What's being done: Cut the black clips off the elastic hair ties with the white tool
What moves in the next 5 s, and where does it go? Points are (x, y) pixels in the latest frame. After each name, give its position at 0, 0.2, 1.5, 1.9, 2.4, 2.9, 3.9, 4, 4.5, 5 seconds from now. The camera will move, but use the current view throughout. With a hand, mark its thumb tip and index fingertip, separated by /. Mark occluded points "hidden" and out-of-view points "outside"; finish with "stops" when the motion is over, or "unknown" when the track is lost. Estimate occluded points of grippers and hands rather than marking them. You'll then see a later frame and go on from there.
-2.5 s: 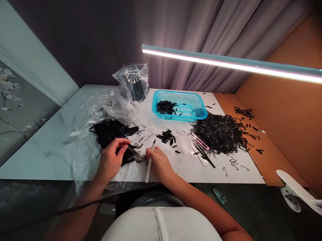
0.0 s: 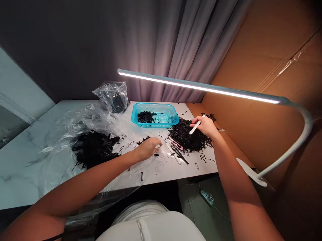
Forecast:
white craft knife: (196, 126) (199, 126) (190, 133) stops
pink thread snips: (176, 143) (176, 143) (176, 143) (184, 136) (177, 143) (175, 144) (176, 143) stops
left hand: (158, 149)/(161, 148) (162, 145)/(165, 146) (178, 151)/(176, 151) (171, 140)/(171, 137) (170, 139)/(168, 137) (172, 139)/(170, 137) (173, 140)/(168, 135) (173, 140)/(169, 135) (173, 140)/(169, 134) (175, 139)/(170, 133)
right hand: (191, 123)/(194, 123) (195, 123)/(196, 123) (178, 143)/(177, 143) (186, 139)/(185, 141) (182, 147)/(176, 145) (178, 148)/(174, 148) (180, 147)/(177, 147) (180, 147)/(177, 147) (179, 147)/(177, 147) (181, 146)/(178, 145)

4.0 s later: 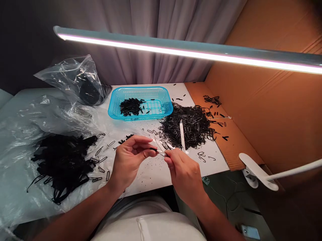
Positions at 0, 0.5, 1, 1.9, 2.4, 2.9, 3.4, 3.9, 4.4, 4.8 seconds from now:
pink thread snips: (162, 153) (162, 153) (164, 154) (162, 154) (162, 155) (162, 155) (163, 156) (165, 156) (176, 145) (165, 152)
small black clip: (153, 149) (153, 149) (154, 150) (152, 151) (153, 152) (153, 152) (156, 154) (159, 154) (161, 153) (158, 150)
left hand: (156, 151)/(151, 142) (156, 151)/(152, 140) (157, 151)/(152, 141) (156, 153)/(149, 143) (155, 154)/(151, 142) (155, 153)/(153, 140) (159, 154)/(157, 138) (160, 152)/(162, 136) (164, 150)/(157, 128) (158, 150)/(152, 143)
right hand: (167, 158)/(165, 157) (166, 159)/(164, 157) (168, 160)/(165, 155) (166, 161)/(164, 155) (164, 160)/(162, 154) (165, 161)/(163, 157) (169, 163)/(165, 159) (169, 162)/(166, 159) (181, 148)/(172, 142) (171, 157)/(165, 158)

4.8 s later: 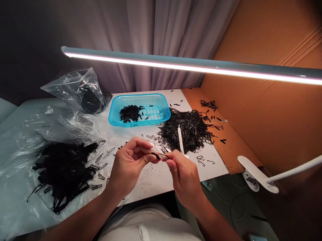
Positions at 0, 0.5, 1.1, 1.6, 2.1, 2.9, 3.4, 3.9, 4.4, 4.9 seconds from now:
pink thread snips: (163, 157) (159, 160) (157, 162) (163, 159) (151, 167) (160, 154) (155, 158) (154, 156) (153, 157) (153, 159)
small black clip: (156, 155) (153, 158) (151, 160) (148, 161) hidden hidden hidden hidden hidden hidden
small black clip: hidden hidden hidden hidden hidden (146, 160) (146, 153) (144, 152) (144, 153) (144, 156)
left hand: (156, 155)/(150, 148) (152, 155)/(149, 149) (146, 158)/(150, 150) (145, 160)/(146, 151) (128, 150)/(130, 153) (148, 161)/(146, 160) (147, 153)/(144, 153) (147, 153)/(143, 152) (147, 153)/(143, 152) (148, 156)/(144, 155)
right hand: (169, 161)/(163, 162) (163, 165)/(160, 165) (162, 167)/(160, 167) (168, 162)/(162, 163) (156, 169)/(148, 163) (156, 159)/(151, 160) (158, 163)/(154, 162) (158, 162)/(155, 160) (157, 163)/(154, 159) (157, 165)/(153, 161)

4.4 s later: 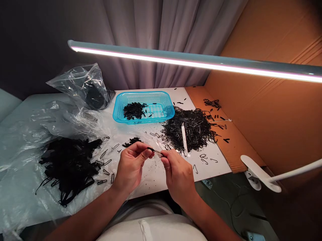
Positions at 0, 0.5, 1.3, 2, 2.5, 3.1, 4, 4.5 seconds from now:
small black clip: (151, 149) (151, 152) (151, 156) (150, 156) (149, 156) (152, 153) (156, 156) (165, 154)
left hand: (154, 150)/(150, 149) (155, 152)/(151, 151) (155, 157)/(148, 157) (152, 158)/(147, 158) (152, 157)/(148, 157) (156, 153)/(152, 154) (158, 158)/(155, 158) (168, 153)/(165, 155)
right hand: (163, 160)/(160, 156) (163, 162)/(159, 158) (162, 165)/(159, 161) (161, 166)/(158, 161) (160, 166)/(157, 161) (163, 162)/(160, 158) (165, 164)/(163, 160) (198, 136)/(197, 132)

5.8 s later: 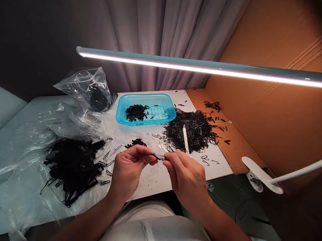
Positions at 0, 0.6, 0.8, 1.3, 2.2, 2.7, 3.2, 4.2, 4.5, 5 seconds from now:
pink thread snips: (160, 157) (160, 160) (160, 160) (160, 159) (159, 161) (158, 162) (202, 127) (137, 151) (139, 148) (168, 130)
small black clip: (155, 157) (153, 157) (153, 157) (153, 157) (153, 160) (153, 160) (150, 153) (125, 147) (129, 145) (135, 145)
left hand: (156, 155)/(152, 154) (155, 156)/(151, 155) (155, 157)/(152, 155) (153, 156)/(153, 156) (155, 158)/(153, 157) (151, 159)/(152, 159) (150, 152)/(147, 152) (126, 149)/(122, 146) (129, 148)/(126, 143) (135, 147)/(131, 144)
right hand: (165, 164)/(164, 162) (165, 166)/(164, 163) (165, 166)/(164, 163) (165, 166)/(164, 164) (162, 167)/(162, 166) (162, 166)/(161, 164) (201, 131)/(199, 122) (140, 154)/(140, 155) (143, 152)/(143, 153) (170, 138)/(166, 127)

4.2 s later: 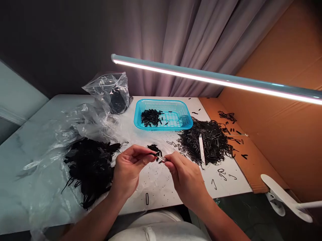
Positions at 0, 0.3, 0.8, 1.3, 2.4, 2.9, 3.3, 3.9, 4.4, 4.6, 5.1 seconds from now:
pink thread snips: (163, 159) (165, 156) (196, 141) (171, 159) (168, 159) (166, 161) (167, 161) (168, 165) stops
small black clip: (153, 154) (157, 153) (162, 153) (160, 153) (162, 157) (161, 159) (161, 158) (161, 161) (163, 164) stops
left hand: (154, 157)/(150, 153) (158, 155)/(154, 151) (162, 155)/(159, 152) (161, 156)/(157, 152) (162, 159)/(159, 155) (161, 161)/(159, 158) (160, 161)/(156, 155) (161, 164)/(156, 157) (165, 167)/(157, 158) (164, 166)/(154, 156) (164, 168)/(157, 159)
right hand: (167, 163)/(165, 164) (170, 161)/(168, 161) (199, 150)/(193, 137) (176, 166)/(170, 155) (174, 167)/(167, 158) (172, 169)/(166, 159) (172, 171)/(168, 159) (173, 172)/(167, 160) (174, 172)/(168, 163) (176, 173)/(169, 164) (174, 175)/(167, 164)

